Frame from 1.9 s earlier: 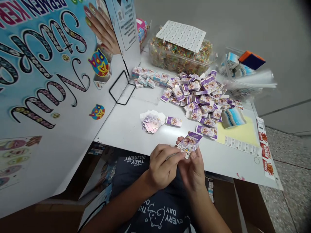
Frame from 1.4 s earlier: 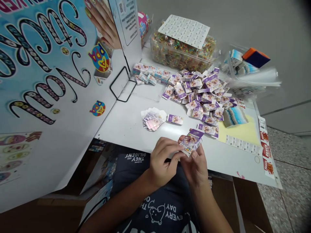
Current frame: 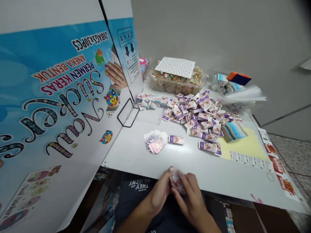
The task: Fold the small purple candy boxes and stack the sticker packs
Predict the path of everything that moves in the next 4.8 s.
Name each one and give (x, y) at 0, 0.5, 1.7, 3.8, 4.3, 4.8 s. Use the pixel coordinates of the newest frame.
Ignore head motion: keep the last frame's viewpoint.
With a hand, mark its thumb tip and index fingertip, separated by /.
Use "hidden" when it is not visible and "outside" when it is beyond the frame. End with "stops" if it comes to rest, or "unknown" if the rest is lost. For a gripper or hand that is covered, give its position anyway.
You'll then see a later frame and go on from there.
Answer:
small purple candy box: (176, 182) (166, 187) (173, 177) hidden hidden hidden
left hand: (174, 170)/(179, 174) (165, 173)/(170, 176) (170, 176)/(177, 167) unknown
right hand: (176, 189)/(180, 171) (171, 185)/(168, 184) (177, 175)/(173, 173) unknown

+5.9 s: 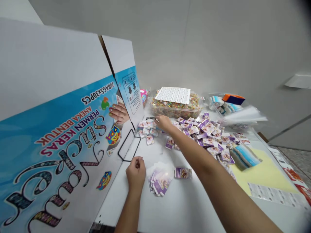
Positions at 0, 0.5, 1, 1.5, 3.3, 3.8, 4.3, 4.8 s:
small purple candy box: (183, 173) (187, 179) (204, 191) (205, 178) (205, 178) (205, 178) (205, 178) hidden
small purple candy box: hidden hidden (164, 178) (160, 182) outside outside (206, 205) (206, 178)
left hand: (141, 159)/(143, 159) (158, 168)/(158, 166) (170, 185)/(164, 171) (165, 182)/(160, 169) unknown
right hand: (154, 123)/(156, 120) (192, 187)/(188, 178) (209, 200)/(206, 190) (207, 204)/(208, 194) outside outside (225, 222)/(217, 216) (177, 204)/(177, 197)

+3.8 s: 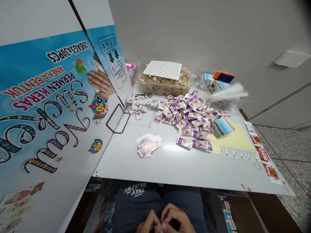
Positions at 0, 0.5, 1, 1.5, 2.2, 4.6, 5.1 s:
small purple candy box: (159, 230) (182, 160) (185, 142) stops
small purple candy box: hidden hidden hidden (150, 149) (153, 148) hidden (159, 220)
right hand: (163, 228)/(165, 230) (193, 167)/(189, 165) (159, 160)/(160, 156) (148, 150)/(152, 147) (162, 147)/(161, 148) unknown

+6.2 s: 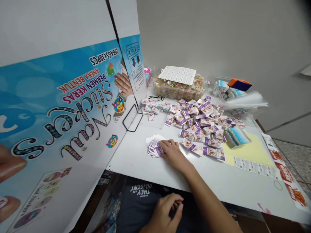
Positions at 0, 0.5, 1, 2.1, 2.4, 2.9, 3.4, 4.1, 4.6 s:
small purple candy box: (160, 150) (167, 155) (177, 199) (181, 213) (181, 211) (178, 202) (181, 205) (179, 197) (204, 152)
left hand: (181, 205)/(184, 202) (165, 176)/(174, 182) unknown
right hand: (162, 154)/(157, 143) (172, 161)/(164, 157) (183, 213)/(176, 200) (179, 219)/(175, 215) (178, 204)/(175, 211) (175, 202)/(172, 193) (183, 192)/(177, 186) (184, 192)/(181, 193) (201, 166)/(202, 160)

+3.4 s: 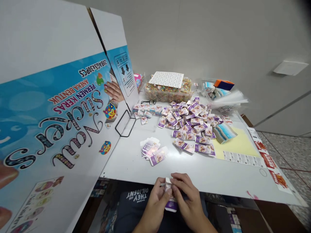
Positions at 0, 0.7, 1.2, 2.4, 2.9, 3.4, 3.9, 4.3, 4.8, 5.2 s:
small purple candy box: (170, 196) (170, 190) (188, 147) stops
small purple candy box: (158, 157) (158, 157) (158, 157) (173, 180) (179, 185) (183, 205) (185, 207) (180, 194) (169, 197) (174, 190)
left hand: (172, 187)/(171, 181) (166, 186)/(171, 176) (157, 174)/(160, 169) (178, 183)/(177, 172) (179, 191)/(180, 175) (176, 210)/(181, 201) (176, 210)/(184, 203) (177, 198)/(187, 196) (166, 182)/(170, 189) (176, 185)/(176, 180)
right hand: (175, 188)/(170, 182) (176, 188)/(174, 189) (190, 161)/(192, 156) (177, 177)/(176, 182) (181, 179)/(180, 184) (185, 204)/(184, 205) (188, 202)/(196, 217) (188, 197)/(185, 185) (173, 199)/(169, 187) (175, 179)/(176, 189)

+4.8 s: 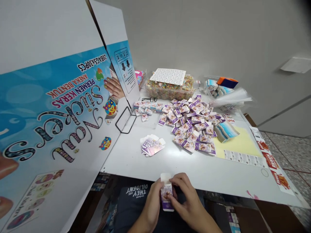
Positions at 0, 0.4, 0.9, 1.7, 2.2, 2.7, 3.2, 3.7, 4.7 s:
small purple candy box: (167, 194) (172, 187) (169, 183) (168, 182) (166, 178) (180, 155) (165, 143) (173, 136) (173, 136)
small purple candy box: hidden hidden hidden hidden hidden hidden hidden (155, 149) (164, 166)
left hand: (165, 179)/(169, 186) (174, 183)/(175, 177) (172, 178)/(175, 176) (172, 180)/(173, 175) (169, 175)/(167, 172) (163, 169)/(160, 162) (160, 167)/(160, 163) (158, 168)/(159, 166) (167, 171)/(161, 158)
right hand: (172, 196)/(167, 184) (174, 176)/(175, 187) (177, 175)/(173, 170) (178, 182)/(176, 176) (174, 173)/(174, 166) (184, 152)/(187, 146) (162, 153)/(163, 150) (155, 153)/(160, 146) (170, 166)/(165, 156)

